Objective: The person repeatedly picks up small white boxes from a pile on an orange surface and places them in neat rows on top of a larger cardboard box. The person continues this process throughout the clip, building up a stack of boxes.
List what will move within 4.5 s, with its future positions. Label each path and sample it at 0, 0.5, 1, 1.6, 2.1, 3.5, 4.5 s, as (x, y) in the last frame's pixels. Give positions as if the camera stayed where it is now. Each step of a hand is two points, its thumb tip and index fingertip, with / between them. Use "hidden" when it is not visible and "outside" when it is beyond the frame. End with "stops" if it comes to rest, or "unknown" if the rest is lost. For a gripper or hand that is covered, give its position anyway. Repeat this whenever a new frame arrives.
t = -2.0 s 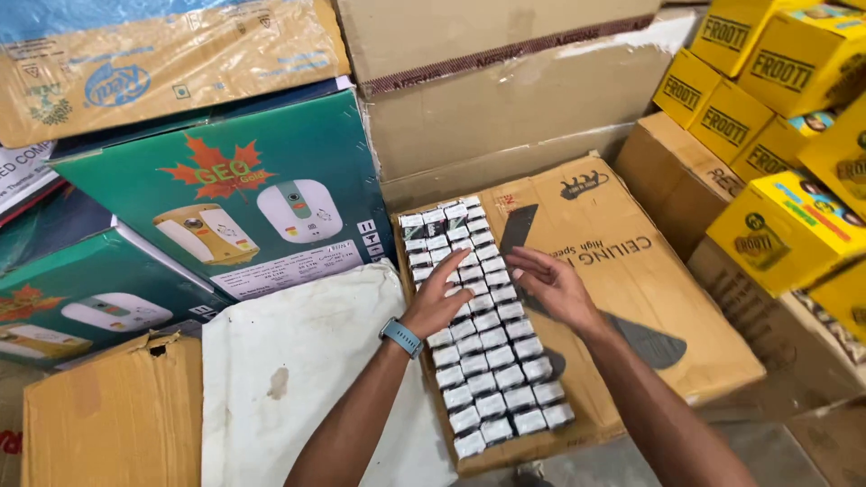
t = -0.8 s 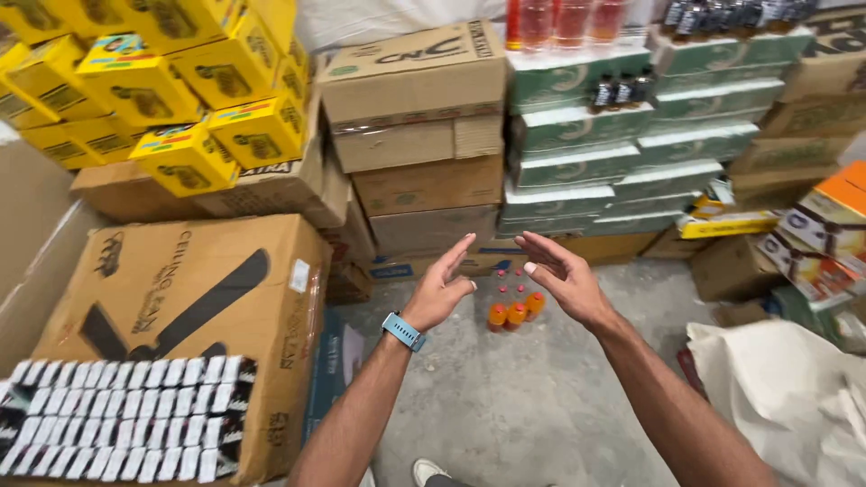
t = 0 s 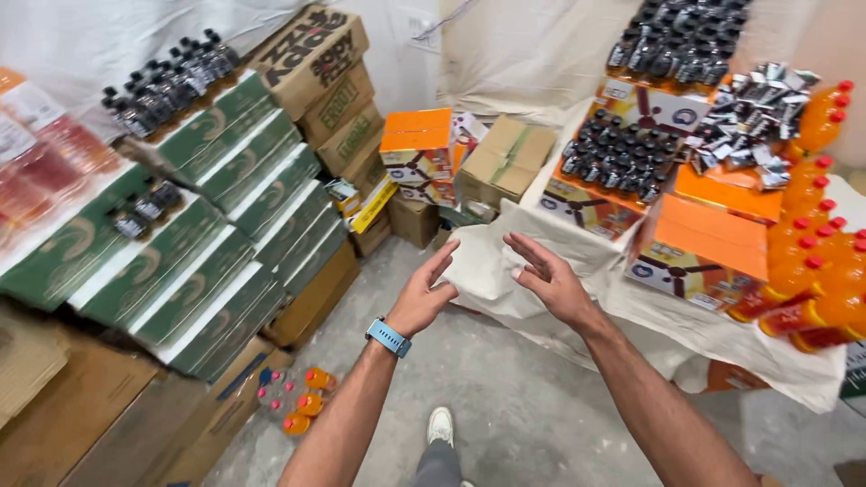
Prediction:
small black-and-white Appy drink carton: (775, 177) (775, 177) (775, 177) (775, 177) (775, 177) (761, 185) (732, 138)
left hand: (454, 295)/(459, 241) (550, 225)/(572, 184) (613, 204)/(638, 170) (696, 181)/(703, 151) (720, 163)/(729, 139) (735, 207)/(732, 196) (726, 149)/(708, 145)
right hand: (511, 276)/(511, 232) (619, 247)/(640, 211) (683, 238)/(708, 212) (774, 191)/(783, 165) (779, 169)/(786, 154) (767, 188)/(764, 187) (738, 147)/(737, 128)

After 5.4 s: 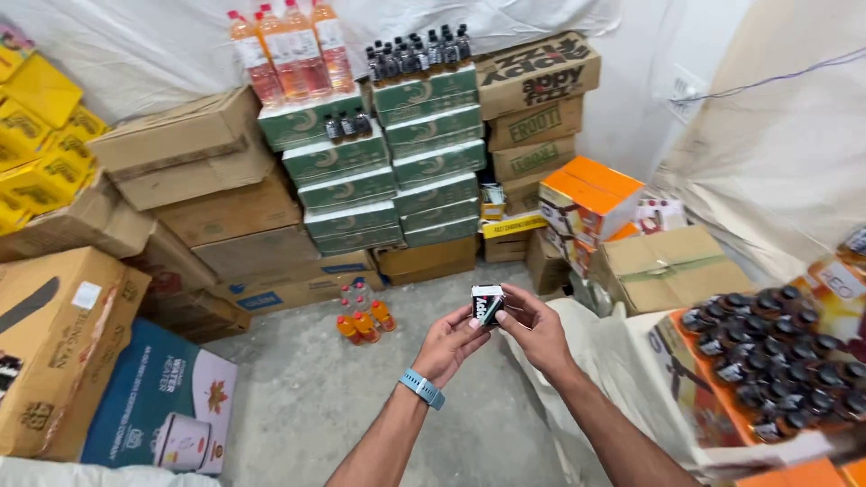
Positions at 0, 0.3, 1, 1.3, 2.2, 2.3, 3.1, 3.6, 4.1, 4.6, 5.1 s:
small black-and-white Appy drink carton: (487, 303) (373, 292) (179, 268) (109, 286) outside outside outside outside stops
left hand: (480, 321)/(481, 303) (371, 309)/(371, 294) (183, 278)/(166, 273) (116, 299)/(98, 298) outside outside outside outside outside outside outside
right hand: (496, 316)/(502, 284) (386, 300)/(386, 271) (193, 272)/(182, 252) (122, 283)/(101, 266) outside outside outside outside outside outside outside

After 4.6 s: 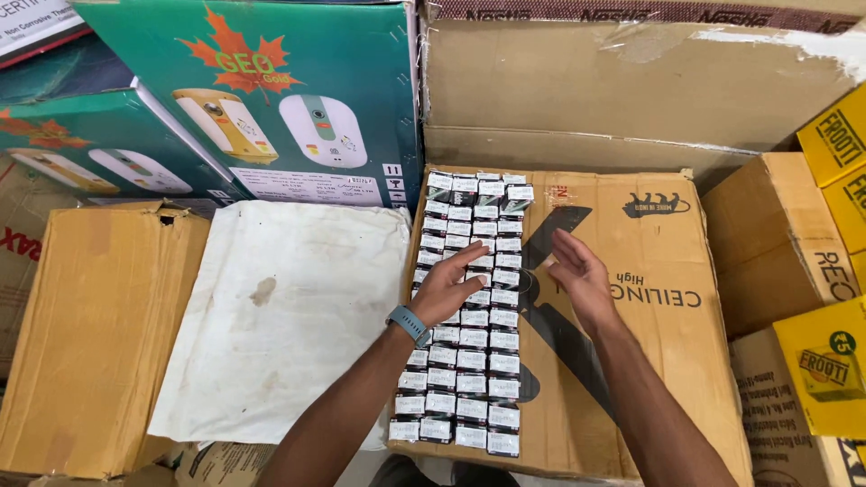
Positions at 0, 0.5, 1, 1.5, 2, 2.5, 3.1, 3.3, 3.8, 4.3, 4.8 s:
left hand: (485, 277)/(488, 243) (461, 333)/(475, 292) (475, 455)/(515, 413) outside outside unknown
right hand: (545, 265)/(559, 229) (525, 343)/(544, 309) outside/(572, 477) outside outside unknown

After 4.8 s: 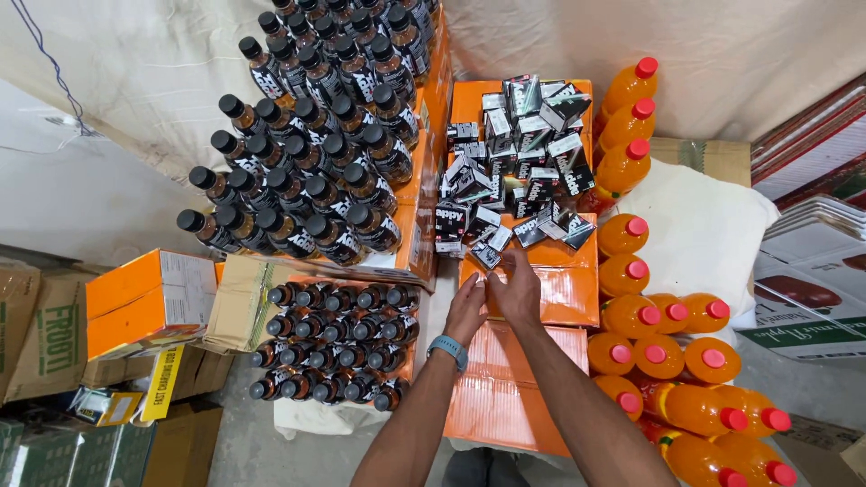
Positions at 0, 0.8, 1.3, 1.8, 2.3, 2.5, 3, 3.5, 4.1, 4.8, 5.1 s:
small black-and-white Appy drink carton: (486, 253) (493, 287) (483, 335) (403, 391) outside outside outside outside outside hidden hidden
left hand: (483, 283)/(475, 273) (485, 299)/(459, 282) (468, 337)/(465, 305) (391, 397)/(381, 358) outside outside outside outside outside unknown
right hand: (490, 275)/(502, 255) (500, 302)/(510, 279) (502, 350)/(502, 304) (425, 402)/(417, 354) outside outside outside outside outside unknown

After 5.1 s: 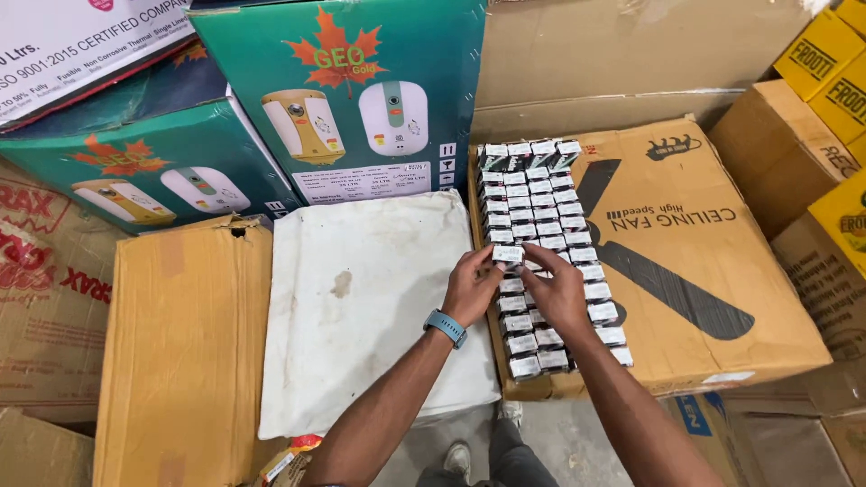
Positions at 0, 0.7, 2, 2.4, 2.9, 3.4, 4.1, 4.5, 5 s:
small black-and-white Appy drink carton: (507, 257) (495, 174) (495, 176) (495, 176) (495, 176) hidden hidden hidden hidden
left hand: (503, 265)/(492, 247) (493, 174)/(481, 170) (502, 223)/(510, 193) (535, 285)/(557, 247) outside outside unknown
right hand: (521, 271)/(524, 244) (503, 189)/(508, 170) (563, 218)/(569, 186) (614, 336)/(640, 301) outside outside unknown

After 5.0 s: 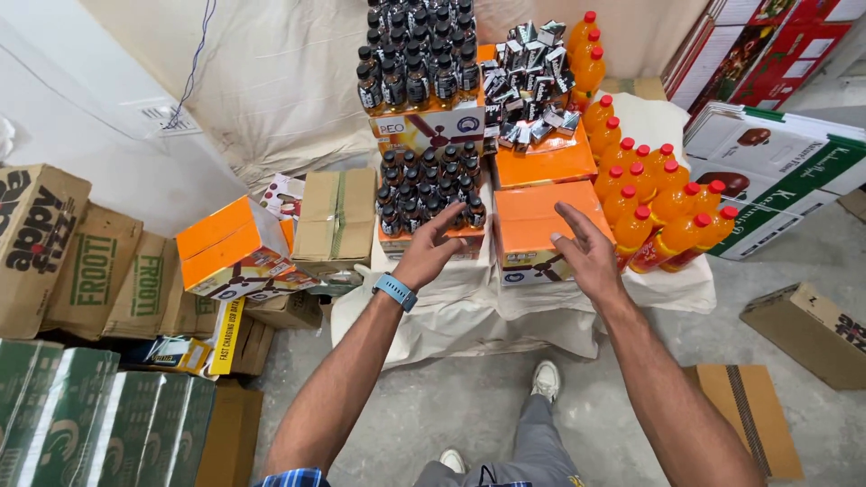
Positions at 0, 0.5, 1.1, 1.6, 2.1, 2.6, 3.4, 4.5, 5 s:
small black-and-white Appy drink carton: (522, 141) (522, 141) (522, 141) (518, 145) (528, 135) (554, 127) (557, 145) outside outside
left hand: (465, 243)/(467, 201) (524, 185)/(519, 157) (536, 170)/(519, 156) (535, 168)/(509, 163) (539, 154)/(515, 140) (544, 124)/(533, 135) (557, 136)/(552, 152) outside outside
right hand: (553, 237)/(559, 201) (599, 170)/(596, 145) (551, 144)/(550, 127) (526, 157)/(521, 138) (537, 137)/(540, 134) (561, 134)/(559, 114) (569, 155)/(563, 128) outside outside

